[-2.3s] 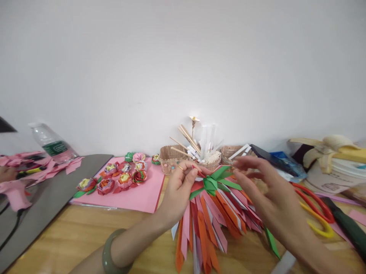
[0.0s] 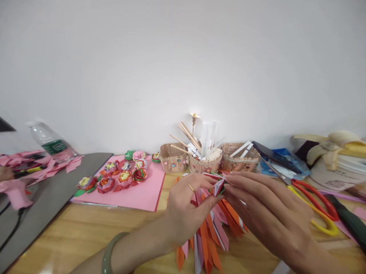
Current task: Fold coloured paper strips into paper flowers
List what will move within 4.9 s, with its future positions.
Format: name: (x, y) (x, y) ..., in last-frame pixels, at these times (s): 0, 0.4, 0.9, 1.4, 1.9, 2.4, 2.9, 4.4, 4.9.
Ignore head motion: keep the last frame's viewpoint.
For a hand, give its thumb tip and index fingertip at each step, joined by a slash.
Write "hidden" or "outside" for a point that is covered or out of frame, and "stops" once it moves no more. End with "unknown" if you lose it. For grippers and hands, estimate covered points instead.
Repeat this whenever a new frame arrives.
partly folded green and red paper flower: (218, 187) (221, 190) (221, 193) (219, 193) (218, 194) (217, 194) (217, 194) (212, 180) (211, 183)
left hand: (219, 193)/(217, 191) (225, 195)/(222, 183) (222, 193)/(217, 185) (222, 193)/(213, 188) (226, 195)/(210, 191) (220, 191)/(211, 186) (224, 197)/(212, 184) (208, 175)/(207, 174) (209, 176)/(211, 175)
right hand: (233, 194)/(225, 189) (225, 188)/(224, 193) (223, 189)/(224, 192) (220, 187)/(222, 189) (218, 190)/(220, 190) (220, 189)/(221, 193) (221, 186)/(222, 190) (227, 184)/(221, 177) (237, 198)/(216, 189)

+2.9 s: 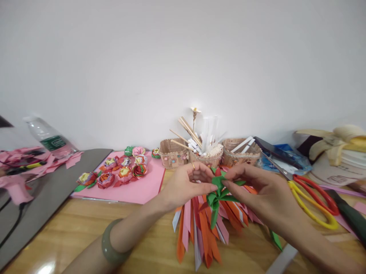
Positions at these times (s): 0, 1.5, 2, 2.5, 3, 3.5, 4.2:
partly folded green and red paper flower: (218, 190) (214, 175) (212, 178) (209, 179) (207, 178) (208, 176) (222, 182)
left hand: (225, 192)/(214, 179) (210, 170)/(208, 169) (210, 171)/(212, 170) (204, 168)/(206, 166) (202, 164)/(200, 165) (203, 164)/(200, 166) (220, 184)/(219, 175)
right hand: (223, 181)/(224, 185) (229, 179)/(223, 172) (240, 193)/(218, 184) (228, 195)/(216, 188) (240, 202)/(213, 190) (239, 190)/(226, 187) (231, 178)/(223, 175)

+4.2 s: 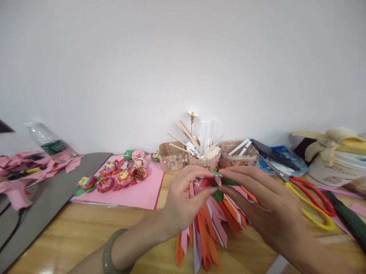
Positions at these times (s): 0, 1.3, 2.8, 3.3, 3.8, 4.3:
partly folded green and red paper flower: (217, 184) (217, 187) (215, 201) (216, 196) (214, 194) (215, 192)
left hand: (216, 186)/(215, 178) (219, 192)/(213, 185) (213, 190)/(215, 189) (217, 194)/(211, 188) (207, 187)/(211, 190) (217, 184)/(212, 179)
right hand: (226, 180)/(218, 177) (220, 186)/(232, 193) (222, 191)/(219, 199) (222, 186)/(219, 187) (226, 187)/(223, 194) (226, 183)/(219, 190)

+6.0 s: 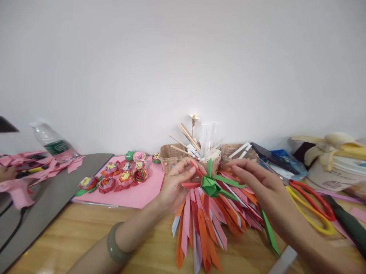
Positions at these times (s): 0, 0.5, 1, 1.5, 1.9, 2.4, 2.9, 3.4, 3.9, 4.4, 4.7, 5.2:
partly folded green and red paper flower: (209, 182) (216, 191) (215, 190) (215, 190) (215, 190) (216, 201) (215, 201) (211, 200) stops
left hand: (199, 166)/(196, 170) (216, 190)/(210, 182) (212, 188)/(211, 184) (211, 187)/(213, 185) (213, 187)/(215, 187) (220, 199)/(209, 189) (220, 193)/(207, 189) (211, 187)/(211, 191) (214, 188)/(208, 186) (213, 190)/(208, 184) (213, 193)/(208, 187) (211, 191)/(208, 190)
right hand: (229, 167)/(226, 174) (218, 185)/(213, 177) (218, 188)/(215, 181) (218, 188)/(220, 187) (218, 188)/(224, 192) (215, 192)/(223, 195) (216, 187)/(219, 194) (222, 190)/(220, 198) (217, 189)/(218, 193) (218, 188)/(219, 197) (217, 192)/(219, 198) (219, 194)/(222, 207)

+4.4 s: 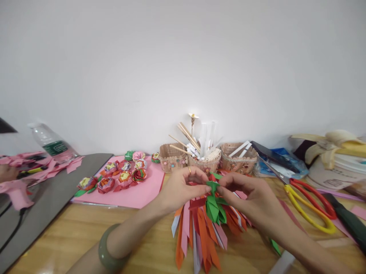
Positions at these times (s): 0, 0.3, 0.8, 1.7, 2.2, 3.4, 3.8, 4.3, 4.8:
partly folded green and red paper flower: (213, 198) (213, 200) (212, 199) (207, 183) (209, 184) (205, 177) (214, 187) (213, 189) (212, 186)
left hand: (213, 190)/(207, 184) (213, 193)/(207, 187) (211, 190)/(208, 189) (206, 176)/(207, 175) (203, 174)/(203, 175) (194, 162)/(191, 165) (198, 169)/(204, 180) (212, 187)/(212, 183) (212, 187)/(208, 185)
right hand: (218, 188)/(219, 196) (217, 191)/(219, 198) (219, 194)/(223, 207) (218, 184)/(222, 201) (210, 190)/(223, 206) (227, 169)/(224, 173) (221, 174)/(215, 173) (221, 188)/(212, 180) (227, 185)/(215, 182)

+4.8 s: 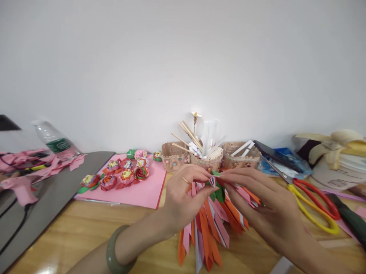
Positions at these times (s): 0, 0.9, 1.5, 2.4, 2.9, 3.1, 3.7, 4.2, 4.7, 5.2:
partly folded green and red paper flower: (216, 185) (217, 184) (223, 192) (224, 203) (222, 204) (223, 202) (218, 201) (220, 202) (219, 201) (219, 197)
left hand: (215, 185)/(211, 184) (214, 189)/(220, 193) (222, 195)/(224, 201) (233, 204)/(220, 202) (228, 196)/(216, 191) (222, 191)/(218, 189) (219, 191)/(214, 186) (222, 199)/(212, 192) (214, 193)/(212, 190) (213, 174)/(215, 173)
right hand: (230, 184)/(218, 181) (229, 187)/(221, 193) (233, 197)/(229, 208) (229, 197)/(237, 202) (224, 194)/(227, 194) (225, 192)/(227, 196) (223, 191)/(224, 196) (224, 194)/(225, 196) (225, 189)/(224, 194) (232, 185)/(229, 193)

